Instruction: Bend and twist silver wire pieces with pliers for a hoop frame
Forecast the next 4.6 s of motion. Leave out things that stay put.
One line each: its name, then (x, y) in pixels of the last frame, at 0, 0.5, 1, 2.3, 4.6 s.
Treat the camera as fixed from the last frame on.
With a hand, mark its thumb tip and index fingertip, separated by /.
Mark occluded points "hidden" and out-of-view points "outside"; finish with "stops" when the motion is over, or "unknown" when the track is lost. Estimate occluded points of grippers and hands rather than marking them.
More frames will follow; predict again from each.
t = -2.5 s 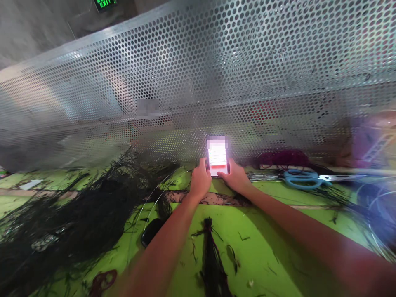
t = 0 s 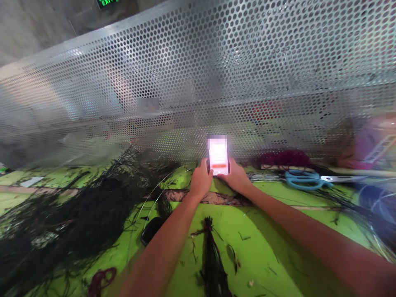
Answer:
curved silver wire hoop: (153, 196) (153, 196) hidden outside hidden
right hand: (218, 169)/(221, 163) (218, 164)/(222, 157) (224, 163)/(225, 156) unknown

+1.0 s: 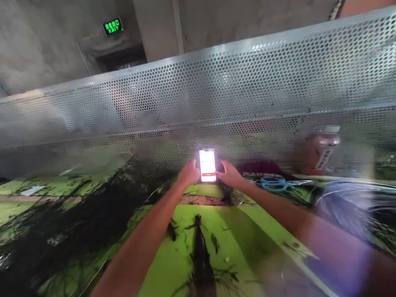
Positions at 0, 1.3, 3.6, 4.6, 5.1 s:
thin straight silver wire: hidden hidden (270, 187) (182, 278) outside
left hand: (204, 167)/(200, 162) outside outside (188, 287)/(194, 280) outside
right hand: (213, 171)/(214, 165) outside (273, 177)/(271, 172) outside/(349, 282) outside/(338, 292)

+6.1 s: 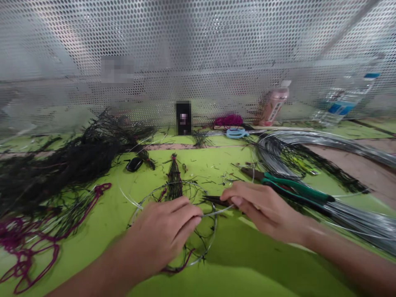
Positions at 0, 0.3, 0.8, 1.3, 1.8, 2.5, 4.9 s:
curved silver wire hoop: (207, 214) (218, 205) (252, 189) (235, 203) (245, 188) (261, 205) (259, 228)
thin straight silver wire: (303, 216) (277, 181) (378, 235) (297, 146) (318, 198) hidden (237, 212)
left hand: (195, 218)/(199, 220) (201, 206)/(207, 208) (225, 188)/(236, 188) (223, 202)/(216, 219) (226, 196)/(234, 201) (253, 211)/(256, 206) (251, 227)/(240, 242)
right hand: (232, 200)/(222, 203) (274, 176)/(257, 174) (281, 178)/(277, 182) (276, 182)/(271, 192) (368, 217)/(372, 226) (304, 254)/(280, 241) unknown

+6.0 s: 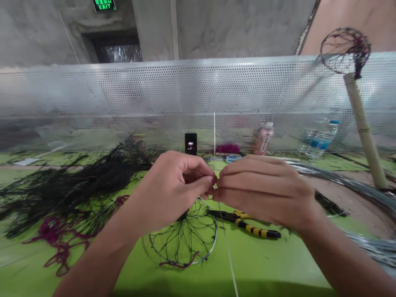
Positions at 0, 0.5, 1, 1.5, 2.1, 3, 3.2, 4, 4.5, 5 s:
curved silver wire hoop: (216, 178) (220, 176) (220, 176) (225, 180) (222, 171) (223, 169) (216, 161) (219, 160) (214, 165) (215, 166)
thin straight silver wire: (216, 181) (228, 159) (240, 152) (232, 151) (220, 155) (209, 154) (204, 153) (207, 153) (209, 161) (222, 163)
left hand: (215, 181)/(215, 193) (222, 182)/(219, 195) (222, 183)/(221, 197) (220, 184)/(219, 202) (215, 175)/(217, 187) (215, 174)/(221, 185) (209, 165)/(214, 172) (211, 163)/(212, 170) (213, 169)/(219, 177) (216, 172)/(214, 189)
right hand: (220, 192)/(215, 199) (218, 177)/(220, 178) (226, 175)/(225, 181) (225, 169)/(228, 174) (226, 189)/(228, 196) (216, 168)/(213, 165) (212, 167)/(212, 171) (219, 177)/(222, 187) (218, 175)/(213, 180) (217, 171)/(219, 168)

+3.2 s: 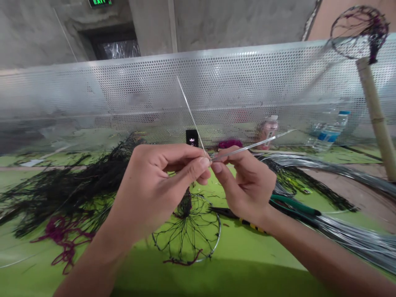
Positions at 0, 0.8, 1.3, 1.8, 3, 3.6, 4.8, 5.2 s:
thin straight silver wire: (204, 150) (207, 150) (210, 158) (224, 160) (222, 149) (219, 143) (209, 158) (214, 163)
left hand: (210, 162)/(216, 170) (212, 160)/(214, 167) (215, 167)/(221, 175) (217, 170)/(215, 188) (210, 166)/(215, 175) (212, 166)/(215, 175) (211, 165)/(218, 169) (213, 170)/(220, 171)
right hand: (213, 165)/(213, 169) (221, 174)/(224, 186) (220, 172)/(215, 178) (219, 168)/(221, 165) (215, 161)/(217, 168) (218, 151)/(220, 151) (225, 165)/(213, 165) (220, 173)/(215, 172)

